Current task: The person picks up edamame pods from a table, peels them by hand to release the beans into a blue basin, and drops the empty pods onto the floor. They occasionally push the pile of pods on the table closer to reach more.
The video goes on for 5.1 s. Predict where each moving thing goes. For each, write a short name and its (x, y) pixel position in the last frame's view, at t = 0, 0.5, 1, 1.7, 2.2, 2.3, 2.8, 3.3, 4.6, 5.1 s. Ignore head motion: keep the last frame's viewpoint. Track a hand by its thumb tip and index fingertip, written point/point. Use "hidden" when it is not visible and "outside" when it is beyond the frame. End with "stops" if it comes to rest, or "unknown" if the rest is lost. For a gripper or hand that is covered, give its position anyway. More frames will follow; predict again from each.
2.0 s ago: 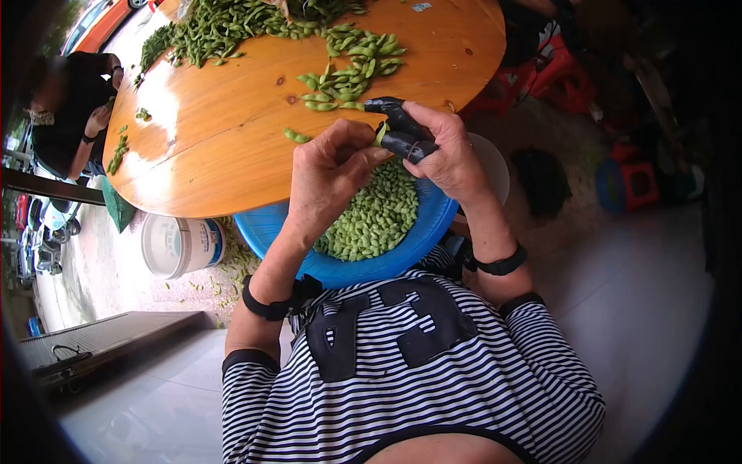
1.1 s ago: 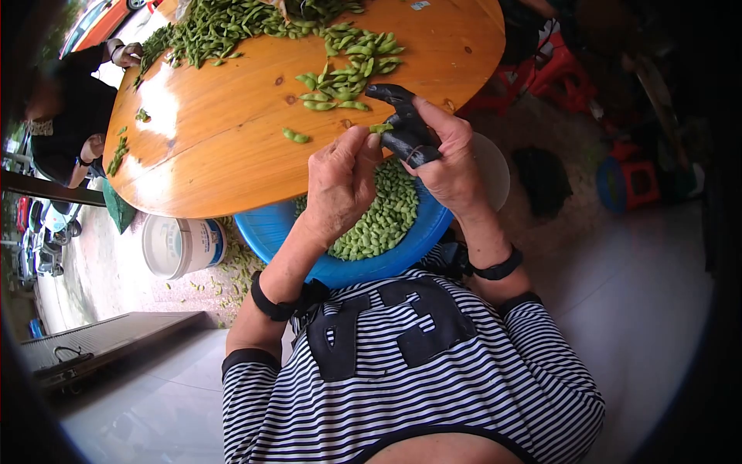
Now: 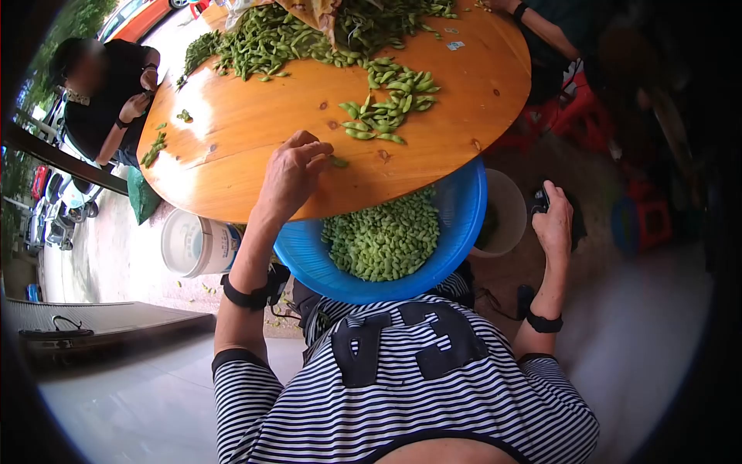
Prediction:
green edamame pod: (337, 161) (398, 177) (403, 187) (398, 180) (393, 185) (397, 186) (520, 180) hidden hidden hidden
green edamame pod: (392, 138) (392, 138) (392, 138) (392, 138) (392, 138) (392, 138) (392, 138) (425, 164) (411, 192) (409, 186)
left hand: (325, 160)/(329, 152) (395, 194)/(391, 182) (398, 199)/(397, 192) (401, 189)/(400, 192) (391, 186)/(408, 183) (392, 185)/(408, 183) (400, 203)/(410, 195) (416, 166)/(416, 165) (404, 190)/(407, 202) (405, 188)/(422, 178)
right hand: (540, 205)/(544, 180) (430, 221)/(412, 199) (432, 222)/(414, 197) (435, 216)/(416, 186) (415, 229)/(410, 190) (418, 223)/(412, 189) (534, 208)/(537, 182) (465, 192)/(453, 161) (436, 219)/(417, 189) (427, 217)/(424, 188)

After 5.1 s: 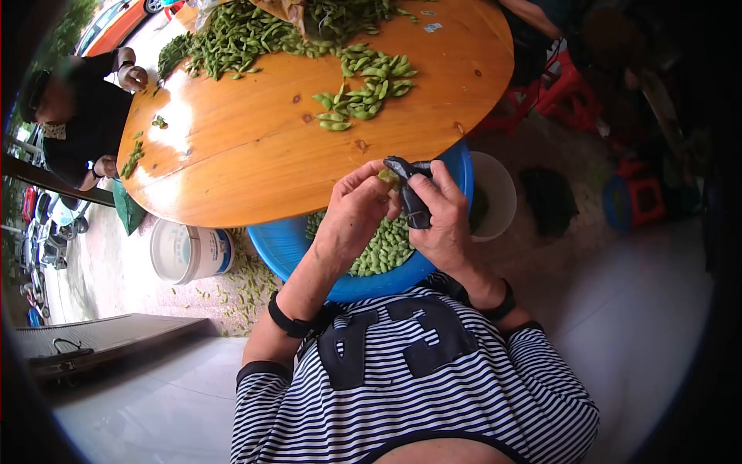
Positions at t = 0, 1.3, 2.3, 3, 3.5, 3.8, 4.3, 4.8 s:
green edamame pod: (335, 125) (387, 167) (387, 179) (384, 182) hidden hidden hidden hidden
green edamame pod: hidden (333, 114) (333, 114) (333, 114) (333, 114) (334, 114) (391, 172) (397, 178)
left hand: (384, 180)/(401, 167) (382, 179)/(381, 175) (381, 178)/(390, 200) (379, 187)/(399, 180) (334, 131)/(339, 125) (328, 119)/(336, 114) (384, 177)/(385, 180) (388, 185)/(389, 187)
right hand: (410, 208)/(403, 177) (421, 200)/(398, 186) (430, 213)/(405, 186) (416, 209)/(405, 180) (533, 194)/(531, 166) (493, 180)/(491, 159) (422, 212)/(400, 183) (429, 207)/(406, 185)

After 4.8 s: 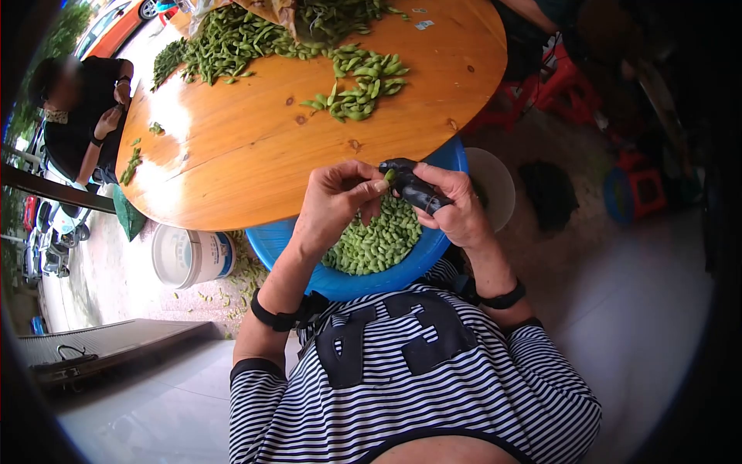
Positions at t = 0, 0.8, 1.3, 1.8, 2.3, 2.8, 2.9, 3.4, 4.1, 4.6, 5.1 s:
green edamame pod: (390, 176) (378, 175) (387, 179) (481, 153) hidden hidden hidden hidden hidden hidden hidden
small pile of edamame pods: (362, 82) (362, 82) (362, 82) (362, 82) (362, 82) (362, 82) (362, 82) (359, 78) (317, 145) (302, 141) (302, 141)
green edamame pod: hidden hidden hidden hidden hidden hidden hidden hidden (393, 66) (391, 69) (386, 96)
left hand: (381, 183)/(382, 185) (376, 175)/(386, 191) (372, 183)/(383, 174) (394, 228)/(405, 222) (378, 204)/(393, 197) (396, 204)/(401, 199) (415, 193)/(421, 188) (445, 110)/(446, 72) (337, 130)/(345, 113) (385, 76)/(390, 71) (342, 103)/(356, 87)
right hand: (423, 204)/(399, 183) (408, 212)/(397, 178) (411, 214)/(401, 177) (501, 181)/(497, 156) (539, 182)/(543, 153) (557, 175)/(564, 151) (558, 174)/(563, 153) (561, 178)/(567, 160) (514, 179)/(517, 155) (508, 181)/(510, 156) (467, 174)/(466, 156)

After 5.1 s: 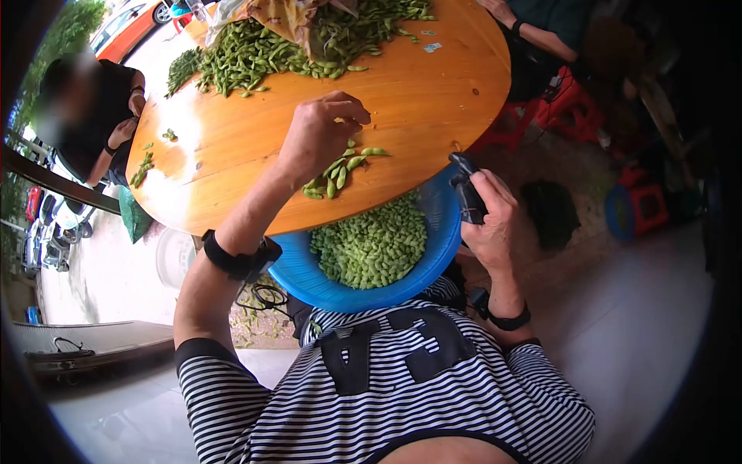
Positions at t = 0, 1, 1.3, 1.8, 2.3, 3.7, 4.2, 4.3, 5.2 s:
green edamame pod: (395, 118) (378, 202) (380, 197) (387, 215) (387, 219) hidden hidden hidden hidden
green edamame pod: (373, 152) (373, 152) (373, 152) (373, 152) (373, 152) (389, 142) (402, 181) (402, 183) (390, 204)
left hand: (354, 123)/(367, 109) (370, 217)/(370, 206) (373, 220)/(371, 208) (377, 224)/(379, 199) (383, 222)/(392, 205) (383, 141)/(386, 136) (392, 186)/(393, 195) (392, 188)/(393, 195) (387, 208)/(386, 219)
right hand: (468, 194)/(467, 177) (415, 237)/(393, 228) (415, 232)/(389, 226) (456, 218)/(398, 218) (423, 242)/(405, 221) (466, 191)/(458, 168) (431, 211)/(407, 196) (433, 212)/(408, 195) (424, 231)/(402, 207)

